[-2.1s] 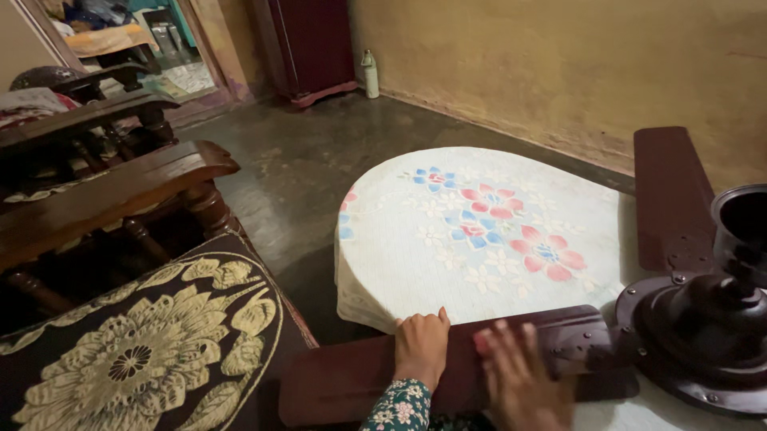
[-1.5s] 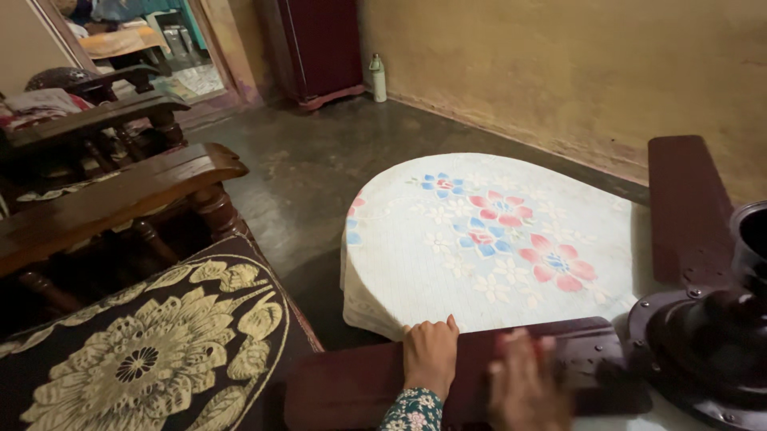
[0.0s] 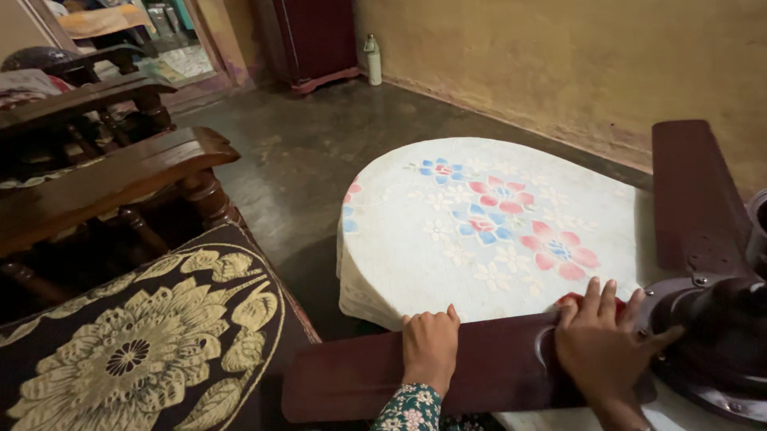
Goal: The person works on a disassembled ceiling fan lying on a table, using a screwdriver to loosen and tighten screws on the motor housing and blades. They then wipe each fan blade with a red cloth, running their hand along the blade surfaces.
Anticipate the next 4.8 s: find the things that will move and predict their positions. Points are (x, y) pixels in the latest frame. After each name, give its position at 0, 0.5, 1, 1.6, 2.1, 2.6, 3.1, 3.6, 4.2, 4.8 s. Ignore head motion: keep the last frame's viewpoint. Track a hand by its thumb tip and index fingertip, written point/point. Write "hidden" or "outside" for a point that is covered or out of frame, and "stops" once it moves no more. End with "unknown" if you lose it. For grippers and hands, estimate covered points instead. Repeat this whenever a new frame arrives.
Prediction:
maroon ceiling fan: (726, 335) (726, 330) (728, 331) (733, 338) (735, 338) (744, 343) (744, 341) (747, 344) (744, 342) (740, 340)
red cloth: (592, 310) (522, 322) (544, 329) (507, 317) (556, 323) (600, 352) (593, 314) (612, 328) (612, 340) (552, 314)
left hand: (457, 307)/(446, 344) (457, 307)/(445, 339) (457, 307)/(446, 342) (455, 308)/(447, 335) (456, 315)/(445, 352) (453, 317)/(443, 355) (451, 315)/(444, 357) (452, 317)/(443, 357) (453, 317)/(445, 359) (437, 317)/(429, 322)
right hand: (569, 295)/(601, 270) (497, 317)/(517, 280) (500, 323)/(525, 298) (472, 318)/(480, 290) (526, 326)/(542, 295) (583, 371)/(599, 333) (576, 321)/(582, 296) (592, 334)/(608, 306) (582, 351)/(609, 326) (544, 331)/(553, 303)

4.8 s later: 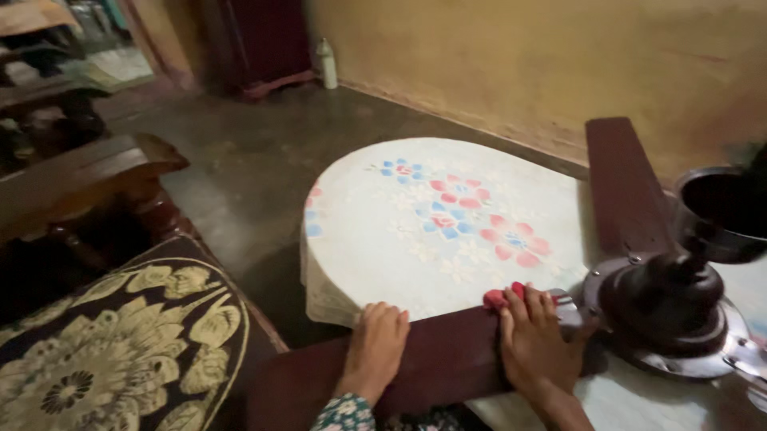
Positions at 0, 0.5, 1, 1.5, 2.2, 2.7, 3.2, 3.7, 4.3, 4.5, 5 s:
maroon ceiling fan: (665, 305) (658, 303) (627, 301) (609, 300) (601, 299) (611, 306) (613, 304) (611, 302) (608, 301) (628, 302) (655, 304)
red cloth: (509, 299) (474, 302) (352, 327) (349, 327) (268, 352) (273, 321) (258, 329) (269, 327) (272, 332) (257, 335) (422, 309)
left hand: (403, 311)/(396, 318) (264, 331)/(265, 357) (259, 304)/(274, 315) (253, 299)/(286, 293) (216, 293)/(276, 291) (194, 296)/(280, 299) (196, 299)/(271, 302) (207, 292)/(282, 302) (208, 303)/(265, 313) (214, 306)/(266, 305) (241, 306)/(253, 302)
right hand: (503, 316)/(510, 289) (451, 320)/(458, 292) (351, 352)/(346, 315) (333, 358)/(333, 325) (245, 389)/(234, 349) (256, 359)/(243, 320) (256, 341)/(248, 303) (253, 348)/(241, 312) (254, 365)/(245, 324) (247, 331)/(241, 295) (418, 307)/(423, 273)

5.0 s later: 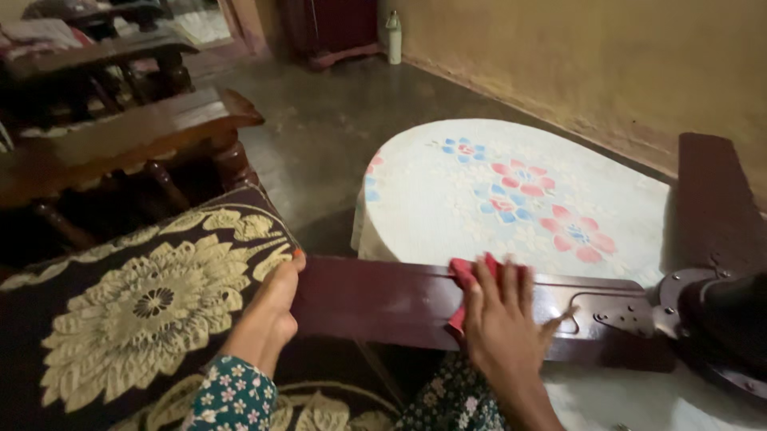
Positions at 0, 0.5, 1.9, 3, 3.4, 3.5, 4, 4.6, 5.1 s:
maroon ceiling fan: (741, 323) (736, 322) (747, 318) (745, 317) (750, 321) (748, 322) (751, 323) (750, 324) (756, 331)
red cloth: (475, 287) (356, 282) (522, 295) (579, 301) (435, 296) (467, 298) (561, 312) (450, 299) (512, 300)
left hand: (301, 257)/(310, 256) (298, 254)/(319, 263) (289, 246)/(283, 262) stops
right hand: (472, 284)/(479, 253) (323, 311)/(322, 271) (519, 300)/(524, 266) (556, 303)/(567, 274) (419, 305)/(418, 266) (455, 300)/(456, 265) (537, 305)/(543, 274) (442, 304)/(447, 266) (487, 303)/(501, 268)

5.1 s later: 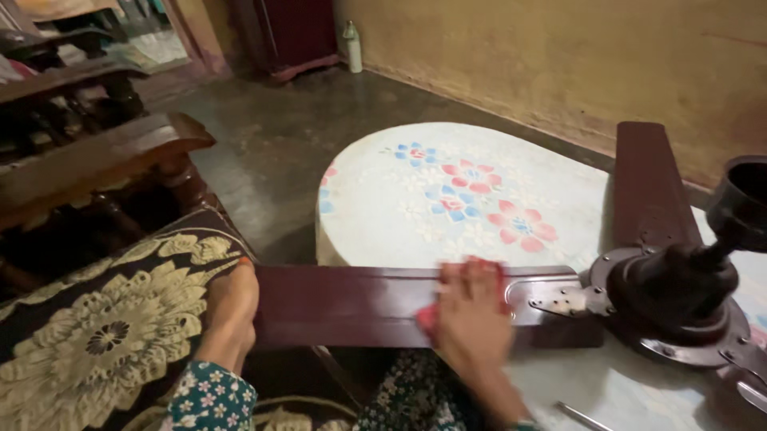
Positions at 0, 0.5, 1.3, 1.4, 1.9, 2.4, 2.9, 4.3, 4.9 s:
maroon ceiling fan: (671, 297) (666, 299) (670, 300) (672, 301) (673, 310) (671, 313) (676, 317) (672, 317) (667, 318)
red cloth: (465, 293) (359, 298) (585, 319) (609, 323) outside (738, 378) outside outside outside
left hand: (245, 260)/(240, 279) (244, 265)/(237, 286) (297, 239)/(281, 249) (335, 234)/(312, 229) (718, 319)/(637, 236) (749, 307)/(709, 275) (741, 300)/(705, 274) (731, 313)/(711, 262) (708, 323)/(703, 302)
right hand: (442, 298)/(453, 264) (351, 297)/(347, 266) (610, 333)/(595, 298) (637, 348)/(620, 317) outside (709, 381)/(734, 358) outside outside outside

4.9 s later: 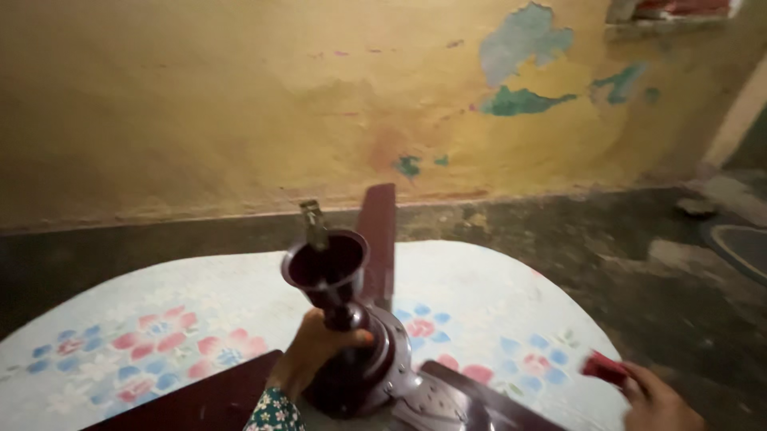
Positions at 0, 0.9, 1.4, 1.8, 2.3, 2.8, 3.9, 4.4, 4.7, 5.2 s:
maroon ceiling fan: (351, 353) (350, 328) (342, 357) (352, 369) (328, 384) (358, 367) (357, 339) stops
red cloth: (605, 370) (388, 293) (377, 260) (392, 223) (371, 277) (400, 305) outside outside outside outside
black-handled screwdriver: hidden hidden hidden hidden hidden hidden hidden outside (454, 426) (527, 317)
left hand: (370, 340)/(364, 323) (348, 237)/(366, 263) (339, 248)/(357, 277) (334, 254)/(341, 291) (339, 250)/(349, 282) (331, 283)/(326, 295) (300, 367)/(289, 337) (292, 379)/(289, 355) (281, 365)/(277, 342) (268, 344)/(261, 313)
right hand: (621, 366)/(626, 351) (362, 307)/(350, 281) (379, 254)/(374, 246) (389, 219)/(391, 212) (375, 286)/(370, 278) (405, 299)/(402, 304) outside/(418, 403) outside outside/(402, 421) (523, 326)/(535, 329)

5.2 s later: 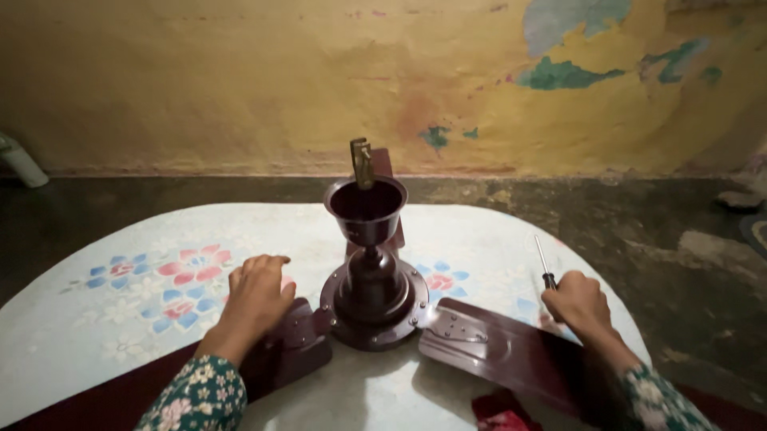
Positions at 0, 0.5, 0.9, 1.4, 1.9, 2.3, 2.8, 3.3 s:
black-handled screwdriver: (548, 275) (541, 299) (551, 320) stops
left hand: (296, 281)/(290, 253) (281, 282)/(272, 247) (288, 256)/(259, 212) (287, 237)/(253, 190) (280, 241)/(249, 195) stops
right hand: (541, 289)/(553, 294) (521, 282)/(550, 284) (492, 216)/(522, 176) (472, 203)/(494, 152) (490, 201)/(508, 151) (497, 207)/(519, 157) (490, 208)/(511, 155) (547, 179)/(565, 150)

